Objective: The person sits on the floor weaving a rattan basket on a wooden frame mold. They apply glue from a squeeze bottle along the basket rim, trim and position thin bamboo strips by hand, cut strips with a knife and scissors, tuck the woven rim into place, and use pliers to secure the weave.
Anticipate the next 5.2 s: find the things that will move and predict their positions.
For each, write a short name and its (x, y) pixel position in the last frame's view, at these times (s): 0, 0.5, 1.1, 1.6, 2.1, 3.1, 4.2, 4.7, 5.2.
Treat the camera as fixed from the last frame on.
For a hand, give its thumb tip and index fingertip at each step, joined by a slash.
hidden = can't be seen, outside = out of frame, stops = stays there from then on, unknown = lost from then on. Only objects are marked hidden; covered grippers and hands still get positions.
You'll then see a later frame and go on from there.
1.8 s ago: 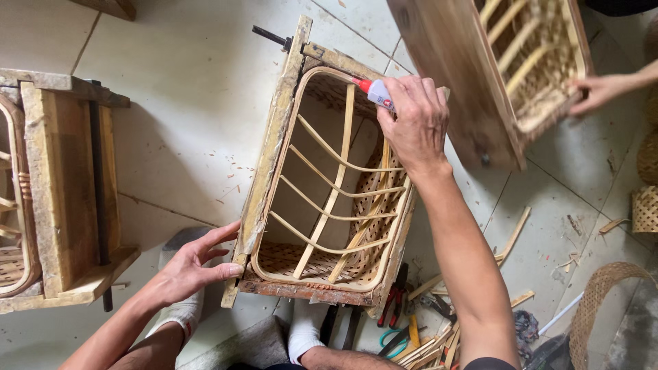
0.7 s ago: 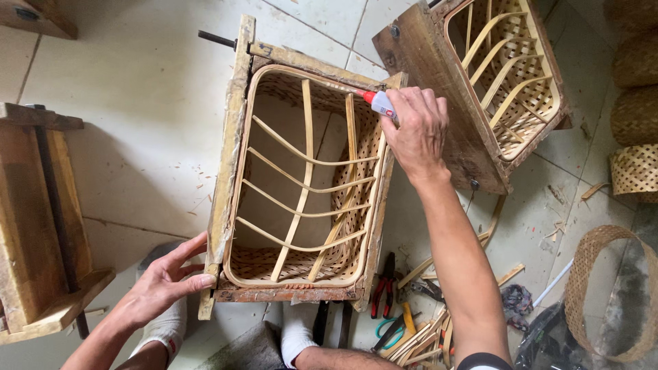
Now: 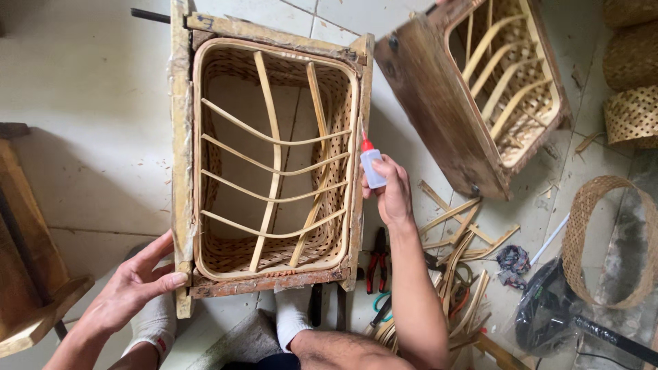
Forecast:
small glue bottle with red nozzle: (372, 165) (369, 150) (367, 196) (363, 236) (363, 270) (348, 296) (306, 298) (282, 302) (266, 305)
pale wooden frame mold with woven basket: (275, 159) (275, 156) (275, 157) (274, 161) (275, 170) (277, 192) (275, 190) (275, 185) (272, 181)
left hand: (181, 278)/(176, 229) (184, 275)/(179, 226) (184, 276)/(178, 227) (184, 278)/(181, 228) (184, 282)/(183, 228) (201, 307)/(183, 244) (196, 309)/(178, 246) (194, 306)/(175, 245) (191, 305)/(171, 243)
right hand: (377, 161)/(364, 166) (377, 143)/(365, 153) (374, 190)/(362, 197) (371, 233)/(360, 236) (368, 267)/(359, 269) (346, 306)/(353, 284) (315, 307)/(312, 288) (293, 310)/(287, 291) (272, 311)/(269, 293)

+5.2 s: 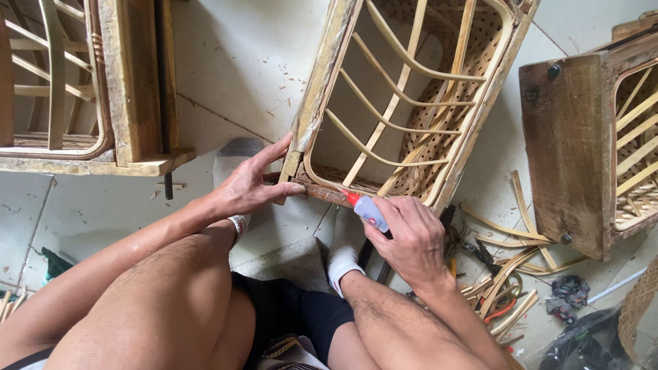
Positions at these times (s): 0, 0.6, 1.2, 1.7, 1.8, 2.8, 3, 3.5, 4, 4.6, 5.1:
small glue bottle with red nozzle: (368, 211) (377, 124) (337, 108) (364, 52) (361, 52) outside outside outside (529, 12) (492, 125) (487, 134)
pale wooden frame mold with woven basket: (409, 95) (409, 91) (405, 77) (405, 77) (404, 77) (388, 98) (386, 97) (385, 97) (379, 100) (378, 98) (381, 95)
left hand: (298, 189)/(291, 131) (299, 187)/(292, 130) (298, 182)/(292, 124) (299, 181)/(295, 123) (299, 181)/(294, 123) (241, 157)/(242, 155) (242, 161)/(243, 159) (242, 157)/(242, 158) (241, 156)/(241, 156) (240, 157)/(236, 149) (240, 154)/(238, 149)
right hand: (370, 220)/(378, 199) (391, 124)/(384, 103) (351, 102)/(342, 87) (374, 39)/(366, 28) (374, 38)/(365, 27) (497, 25)/outside (491, 7)/outside (524, 14)/outside (529, 27)/outside (502, 126)/(478, 133) (497, 132)/(473, 140)

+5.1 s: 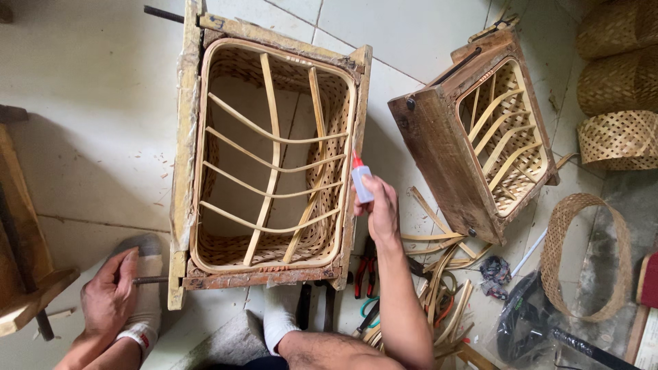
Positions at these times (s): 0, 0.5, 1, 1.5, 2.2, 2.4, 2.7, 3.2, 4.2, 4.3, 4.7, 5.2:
small glue bottle with red nozzle: (362, 181) (356, 215) (389, 202) (378, 193) stops
pale wooden frame mold with woven basket: (272, 157) (271, 154) (275, 158) (272, 158) (304, 152) (357, 157) (292, 204) (268, 157) (264, 167) (264, 167) (266, 179) (249, 200)
left hand: (134, 258)/(132, 251) (129, 255)/(131, 258) (118, 170)/(134, 165) (172, 22)/(204, 47) outside (32, 199)/(165, 78) (196, 344)/(169, 256) (198, 290)/(200, 267) outside outside (208, 301)/(198, 283) (259, 300)/(260, 273)
right hand: (368, 178)/(356, 186) (361, 212)/(350, 220) (382, 203)/(388, 197) (368, 199)/(373, 194) (480, 124)/(452, 90) (563, 272)/(516, 168) (359, 297)/(364, 298) (306, 272)/(310, 273) (318, 221)/(341, 202) (319, 222)/(344, 203) (347, 235)/(337, 218) (344, 294)/(348, 284)

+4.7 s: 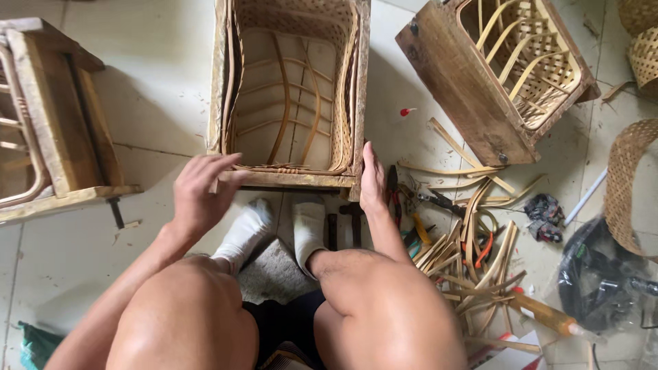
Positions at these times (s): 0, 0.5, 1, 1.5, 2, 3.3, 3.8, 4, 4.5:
pale wooden frame mold with woven basket: (290, 90) (277, 114) (286, 109) (281, 116) (278, 125) (291, 120) (291, 119) (291, 116) (295, 115)
dark-bladed knife with long wooden handle: hidden hidden hidden hidden (385, 273) (382, 195) (377, 197) (377, 195) (395, 212)
left hand: (243, 176)/(235, 160) (290, 195)/(290, 169) (262, 190)/(260, 158) (260, 194)/(255, 171) (291, 208)/(294, 163) (318, 187)/(333, 162) stops
right hand: (372, 144)/(363, 139) (378, 218)/(382, 211) (396, 205)/(396, 201) (375, 228)/(376, 222) (401, 255)/(407, 253) (379, 210)/(369, 187) (376, 211)/(366, 185) (378, 208)/(367, 183) (380, 194)/(375, 181)

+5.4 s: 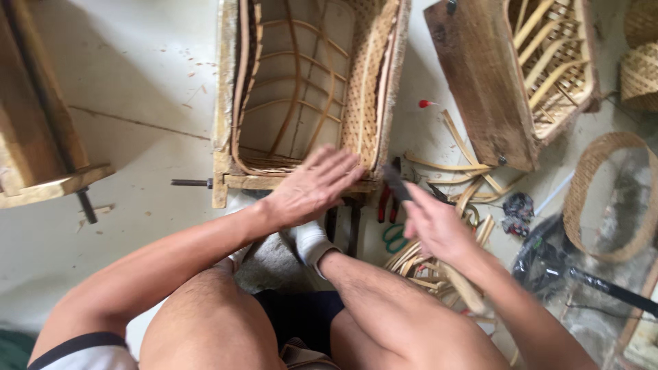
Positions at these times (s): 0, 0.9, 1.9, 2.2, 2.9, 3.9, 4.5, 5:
pale wooden frame mold with woven basket: (306, 90) (313, 75) (307, 77) (297, 66) (301, 62) (306, 75) (301, 75) (299, 78)
dark-bladed knife with long wooden handle: (430, 232) (308, 205) (295, 220) (331, 149) (259, 7) (307, 218) (285, 224) (294, 225)
left hand: (341, 188)/(357, 155) (241, 156)/(217, 121) (256, 157)/(218, 112) (253, 156)/(218, 110) (254, 153)/(233, 112) (245, 144)/(218, 94) (256, 155)/(218, 101) (253, 154)/(216, 101)
right hand: (410, 211)/(402, 184) (289, 210)/(284, 180) (280, 223)/(275, 188) (332, 160)/(301, 129) (261, 64)/(278, 47) (293, 217)/(284, 184) (272, 223)/(273, 187) (283, 227)/(280, 193)

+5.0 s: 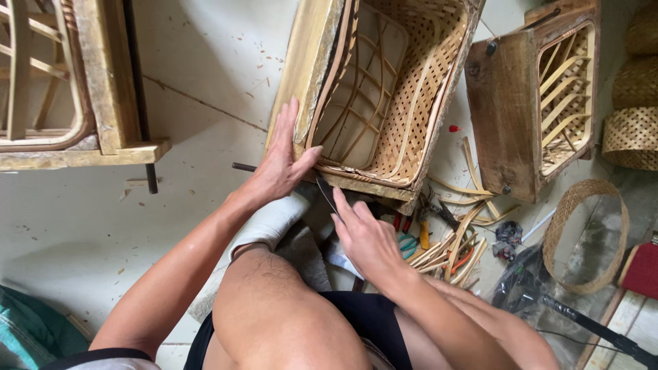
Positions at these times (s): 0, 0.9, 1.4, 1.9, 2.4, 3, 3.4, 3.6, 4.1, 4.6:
pale wooden frame mold with woven basket: (375, 92) (380, 76) (370, 75) (365, 75) (376, 70) (384, 71) (365, 88) (359, 89) (360, 90) (365, 83)
dark-bladed knife with long wooden handle: (347, 223) (497, 145) (520, 76) outside outside outside (545, 32) (539, 25) (517, 11) (517, 89)
left hand: (317, 153)/(292, 99) (343, 39)/outside (330, 19)/outside (316, 42)/(301, 26) (322, 43)/(305, 7) (344, 46)/outside (419, 16)/outside (429, 18)/outside (428, 9)/outside (434, 13)/outside
right hand: (336, 224)/(338, 192) (482, 145)/(480, 111) (509, 72)/(498, 64) outside outside outside (499, 22)/(495, 25) (495, 14)/(489, 19) (493, 15)/(484, 24) (510, 62)/(501, 72)

